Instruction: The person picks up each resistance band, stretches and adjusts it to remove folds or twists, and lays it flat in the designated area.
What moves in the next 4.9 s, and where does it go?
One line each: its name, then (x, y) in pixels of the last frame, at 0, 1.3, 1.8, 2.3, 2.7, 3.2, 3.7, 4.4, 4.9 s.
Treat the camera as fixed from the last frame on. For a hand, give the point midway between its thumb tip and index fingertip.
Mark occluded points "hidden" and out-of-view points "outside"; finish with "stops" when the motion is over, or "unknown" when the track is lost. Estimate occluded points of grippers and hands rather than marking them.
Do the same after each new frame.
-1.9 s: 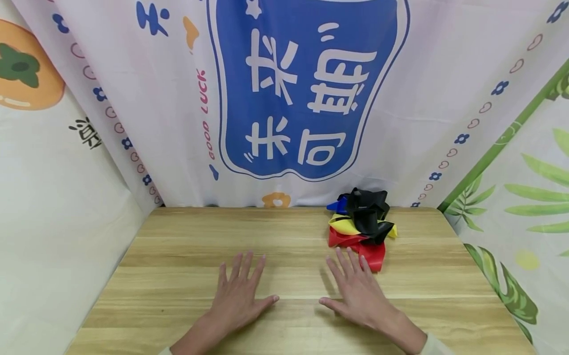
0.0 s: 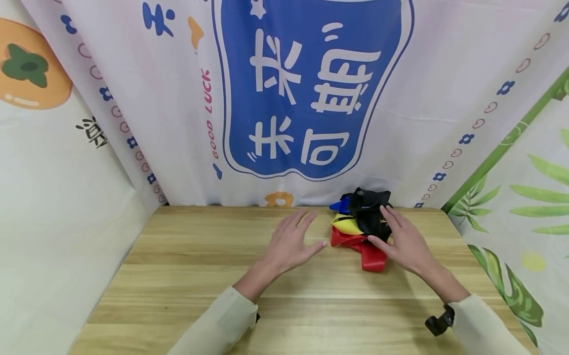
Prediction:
black resistance band: (369, 207) (369, 207) (369, 207) (367, 207) (366, 208) (364, 206) (358, 208) (357, 211) (352, 212)
left hand: (314, 226) (345, 212) (350, 213) (347, 215) (339, 212) (332, 207) (323, 203) (317, 204) (312, 204)
right hand: (367, 223) (383, 198) (381, 200) (374, 202) (380, 200) (383, 202) (378, 205) (371, 205) (370, 202)

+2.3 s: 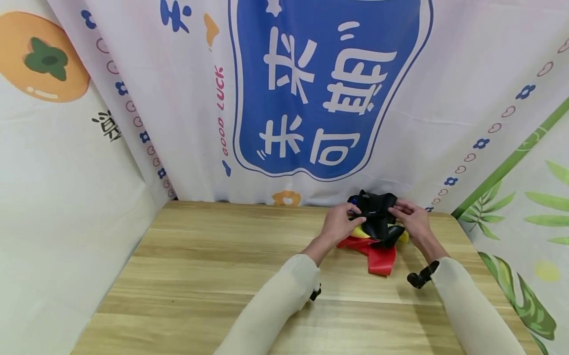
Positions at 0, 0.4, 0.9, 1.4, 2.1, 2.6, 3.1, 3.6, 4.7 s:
black resistance band: (375, 209) (375, 210) (373, 208) (367, 210) (365, 212) (361, 213) (357, 216) (353, 213) (339, 210)
left hand: (354, 216) (347, 213) (339, 208) (331, 204) (325, 205) (320, 204) (318, 201) (312, 197) (286, 195)
right hand: (383, 205) (389, 203) (392, 204) (387, 207) (379, 208) (379, 204) (376, 214) (381, 212) (373, 208)

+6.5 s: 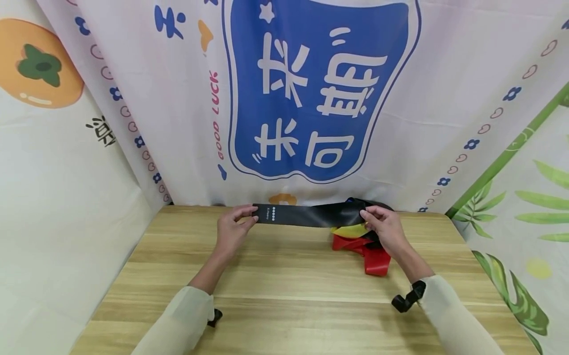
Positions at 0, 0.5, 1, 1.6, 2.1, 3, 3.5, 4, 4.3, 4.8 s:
black resistance band: (310, 215) (309, 217) (302, 222) (289, 235) (274, 242) (258, 249) (255, 259) (254, 267) (253, 265) (247, 270)
left hand: (250, 213) (250, 215) (244, 221) (234, 235) (220, 248) (211, 277) (211, 294) (217, 310) (219, 314) (217, 324)
right hand: (353, 212) (352, 213) (346, 214) (332, 214) (315, 220) (294, 217) (283, 217) (273, 218) (267, 222) (255, 225)

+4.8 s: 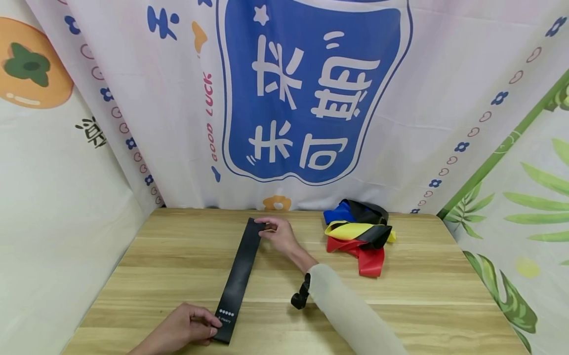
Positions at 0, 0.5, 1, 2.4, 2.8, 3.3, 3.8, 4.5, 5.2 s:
black resistance band: (241, 273) (235, 278) (229, 283) stops
left hand: (211, 328) (210, 334) (206, 338) (207, 328) (221, 307) (232, 292) (241, 278) (263, 261) (285, 250)
right hand: (249, 227) (239, 233) (231, 237) (239, 239) (243, 239) (255, 247) (277, 249) (310, 246) (342, 243)

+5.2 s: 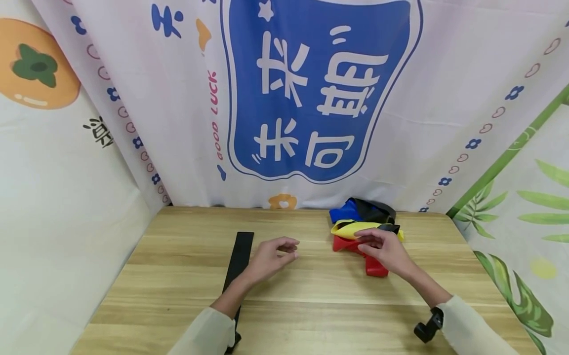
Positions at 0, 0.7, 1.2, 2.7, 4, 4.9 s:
left hand: (291, 249) (308, 239) (314, 234) (331, 230) (326, 223) (320, 215)
right hand: (349, 242) (376, 232) (389, 224) (390, 235) (391, 234) (400, 219)

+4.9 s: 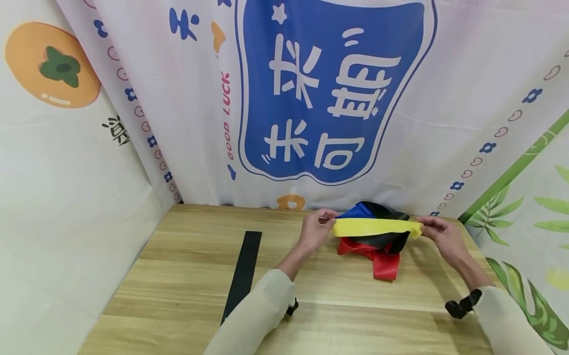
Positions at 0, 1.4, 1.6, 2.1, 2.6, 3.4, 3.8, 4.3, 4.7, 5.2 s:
yellow resistance band: (377, 227) (369, 226) (366, 226) (363, 228) (361, 231) (359, 231) (355, 231) (347, 238) (337, 244) (327, 250)
left hand: (328, 217) (322, 217) (320, 220) (318, 226) (317, 235) (303, 232) (296, 230) (288, 229) (280, 230) (271, 236)
right hand: (410, 223) (402, 222) (400, 221) (397, 219) (394, 217) (398, 216) (397, 219) (389, 229) (381, 235) (372, 241)

